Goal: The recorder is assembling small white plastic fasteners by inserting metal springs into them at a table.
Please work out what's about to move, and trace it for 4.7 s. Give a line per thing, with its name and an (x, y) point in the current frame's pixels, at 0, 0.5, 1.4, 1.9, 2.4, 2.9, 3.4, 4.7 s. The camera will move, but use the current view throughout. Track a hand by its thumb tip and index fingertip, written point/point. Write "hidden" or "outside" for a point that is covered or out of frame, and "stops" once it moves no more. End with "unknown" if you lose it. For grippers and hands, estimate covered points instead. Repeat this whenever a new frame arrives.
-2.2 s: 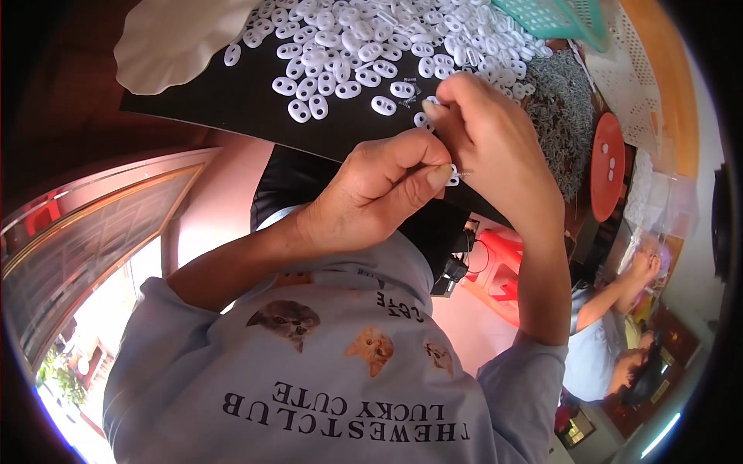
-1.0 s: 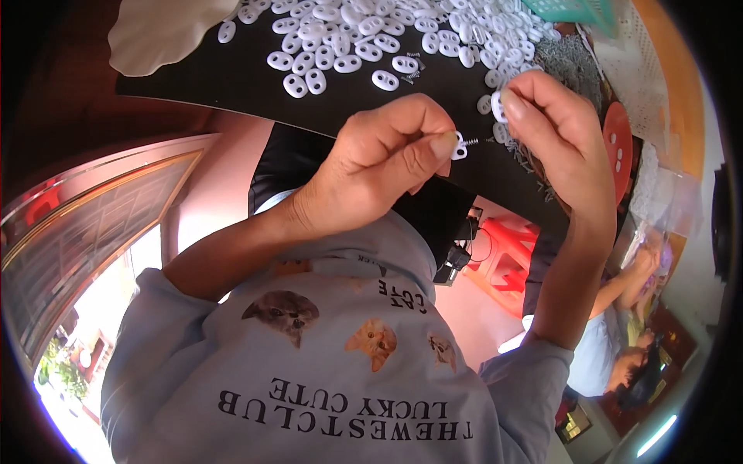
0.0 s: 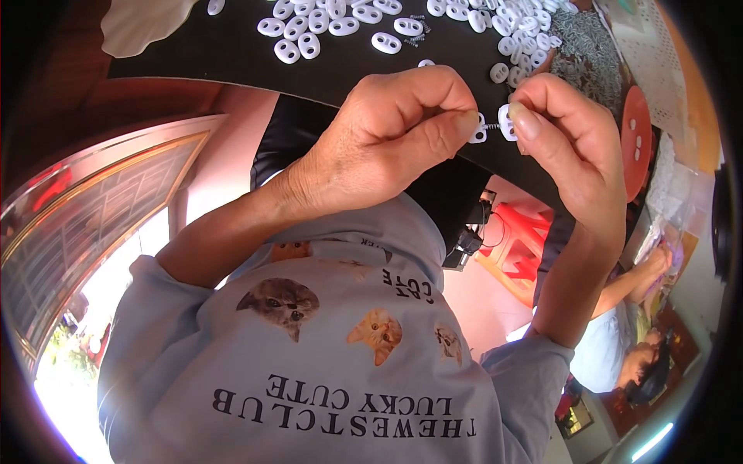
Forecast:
white oval fastener shell: (507, 122) (504, 122) (494, 112) (492, 130) (487, 134) (476, 140) (470, 144) (638, 132)
left hand: (467, 124)/(469, 134) (467, 123)/(471, 135) (464, 107)/(473, 127) (476, 112)/(470, 131) (474, 117)/(471, 135) (459, 124)/(453, 139) (449, 126)/(449, 140) (462, 152)/(441, 154)
right hand: (516, 112)/(516, 120) (514, 113)/(512, 121) (469, 128)/(490, 92) (475, 141)/(489, 101) (452, 133)/(503, 127) (446, 141)/(487, 139) (437, 138)/(478, 141) (636, 143)/(637, 140)

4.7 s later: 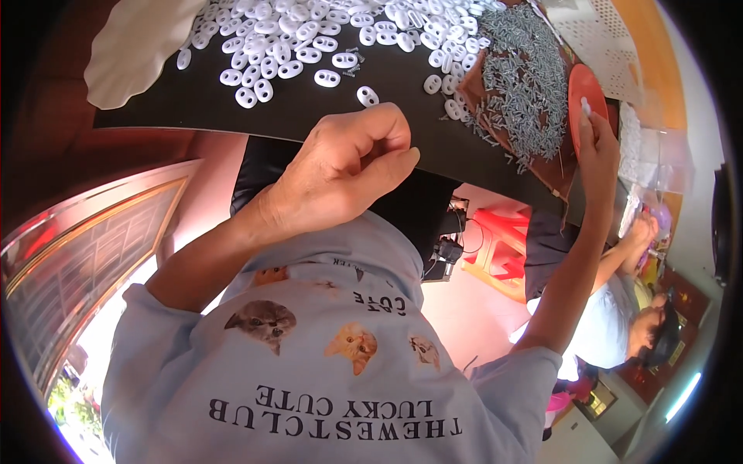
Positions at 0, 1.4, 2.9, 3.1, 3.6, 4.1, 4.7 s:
white plastic fastener insert: hidden hidden hidden hidden (441, 184) (451, 172) (452, 169)
left hand: (407, 160)/(389, 165) (432, 192)/(412, 187) (406, 179)/(405, 172) (424, 182)/(405, 178) (440, 192)/(427, 195) (444, 170)/(437, 172) (442, 161)/(437, 171)
right hand: (586, 118)/(587, 115) (437, 45)/(437, 34) (434, 167)/(428, 169) (440, 171)/(437, 184) (442, 201)/(448, 203) (501, 156)/(503, 149) (504, 144)/(499, 136)

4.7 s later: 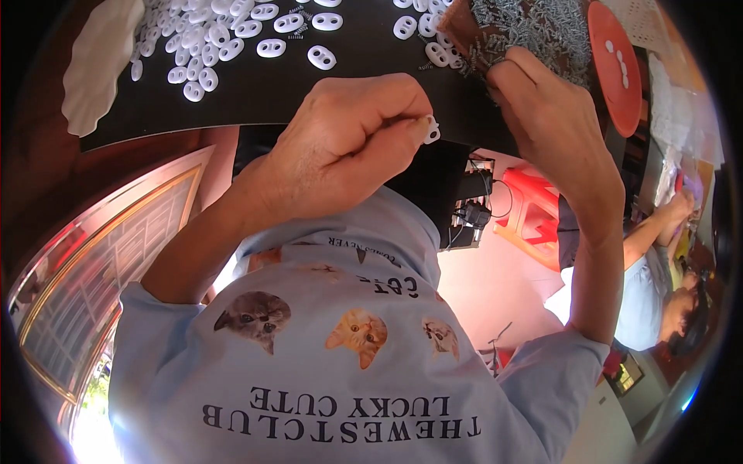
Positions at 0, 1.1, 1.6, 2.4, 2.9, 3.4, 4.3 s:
white plastic fastener insert: (431, 130) (423, 100) (412, 93) (405, 96) (393, 98) stops
small metal spring: hidden hidden (446, 84) (419, 85) (410, 86) (400, 87) (403, 89)
left hand: (416, 121)/(412, 134) (392, 90)/(431, 95) (384, 87)/(420, 94) (395, 93)/(398, 117) (381, 96)/(389, 116) (375, 88)/(390, 110) (374, 88)/(391, 110)
right hand: (512, 93)/(504, 82) (462, 84)/(458, 77) (454, 83)/(454, 71) (423, 79)/(431, 76) (399, 70)/(426, 83) (410, 77)/(412, 70) (407, 78)/(423, 82)

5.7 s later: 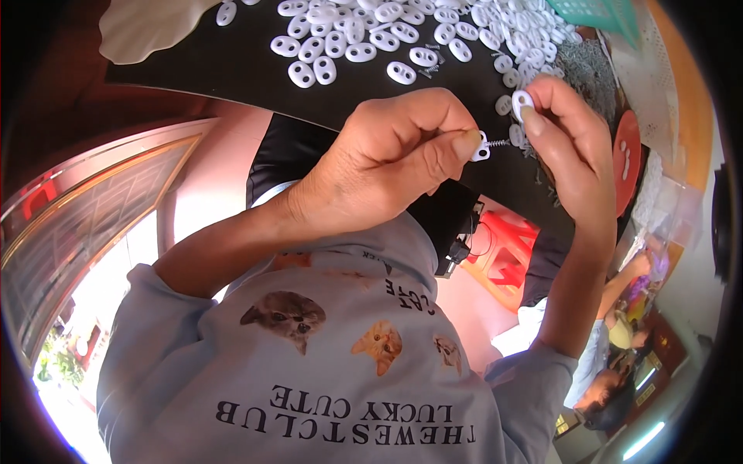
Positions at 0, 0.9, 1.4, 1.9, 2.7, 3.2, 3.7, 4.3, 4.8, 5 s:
white plastic fastener insert: (481, 146) (489, 166) (488, 156) (490, 166) (492, 177) (490, 178) (485, 178) hidden hidden hidden
small metal spring: (497, 143) (498, 164) hidden hidden hidden hidden hidden hidden hidden hidden
white oval fastener shell: (522, 106) (510, 161) (499, 149) (499, 160) (497, 172) (495, 175) (491, 174) stops
left hand: (471, 148)/(472, 159) (480, 162)/(478, 172) (481, 143)/(483, 162) (481, 147)/(483, 163) (486, 159)/(479, 172) (483, 162)/(477, 174) (481, 156)/(473, 175) (476, 162)/(464, 181) stops
right hand: (523, 111)/(527, 115) (518, 158)/(515, 164) (500, 152)/(504, 132) (488, 166)/(500, 135) (467, 175)/(498, 147) (466, 177)/(495, 157) (455, 178)/(493, 158) (443, 173)/(489, 177) (441, 169)/(484, 175) (463, 177)/(481, 164)

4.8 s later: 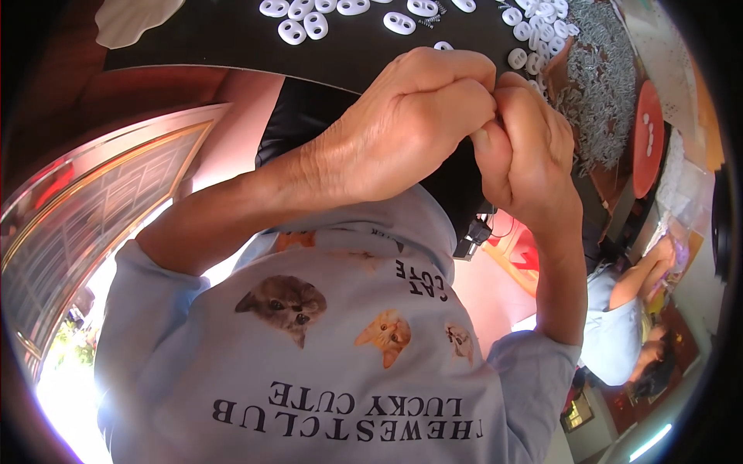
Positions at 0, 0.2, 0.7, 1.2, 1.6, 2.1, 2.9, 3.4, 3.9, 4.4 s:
white oval fastener shell: (503, 121) (502, 121) (503, 120) (504, 120) (504, 120) (521, 152) (618, 187) (612, 179) hidden hidden
left hand: (483, 101)/(475, 131) (486, 105)/(474, 131) (480, 101)/(469, 131) (485, 86)/(478, 120) (504, 96)/(483, 128) (527, 138)/(506, 155) (617, 183)/(604, 180) (597, 171)/(608, 175) (590, 182)/(599, 177) (590, 191)/(597, 181)
right hand: (449, 117)/(498, 124) (475, 127)/(494, 113) (456, 125)/(493, 121) (475, 113)/(485, 100) (461, 142)/(508, 125) (484, 169)/(530, 152) (623, 185)/(613, 183) (604, 177)/(609, 176) (599, 181)/(606, 183) (595, 180)/(603, 182)

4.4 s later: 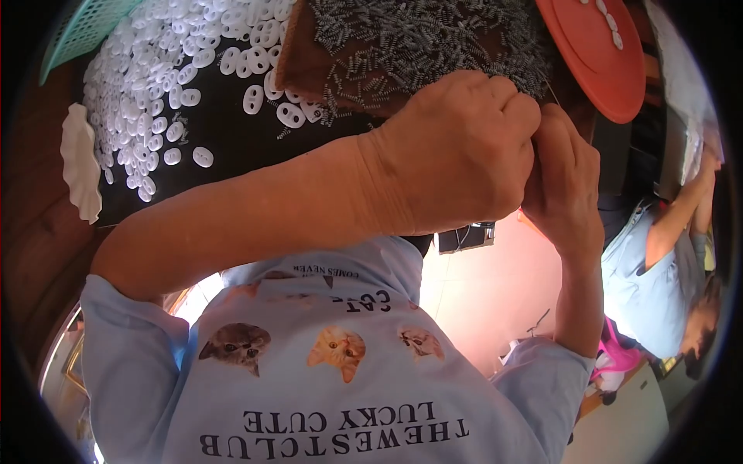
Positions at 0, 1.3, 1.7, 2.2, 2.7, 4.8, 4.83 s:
white oval fastener shell: hidden (533, 124) (615, 77) hidden hidden hidden hidden
left hand: (494, 164)/(502, 144) (509, 107)/(511, 106) (395, 183)/(442, 171) (99, 374)/(80, 302) (76, 274)/(84, 240) (243, 208)/(236, 211) (244, 207)/(236, 211)
right hand: (519, 136)/(526, 135) (544, 131)/(543, 127) (626, 84)/(616, 86) (544, 66)/(554, 67) (236, 39)/(232, 29) (193, 40)/(190, 39) (193, 40)/(190, 39)

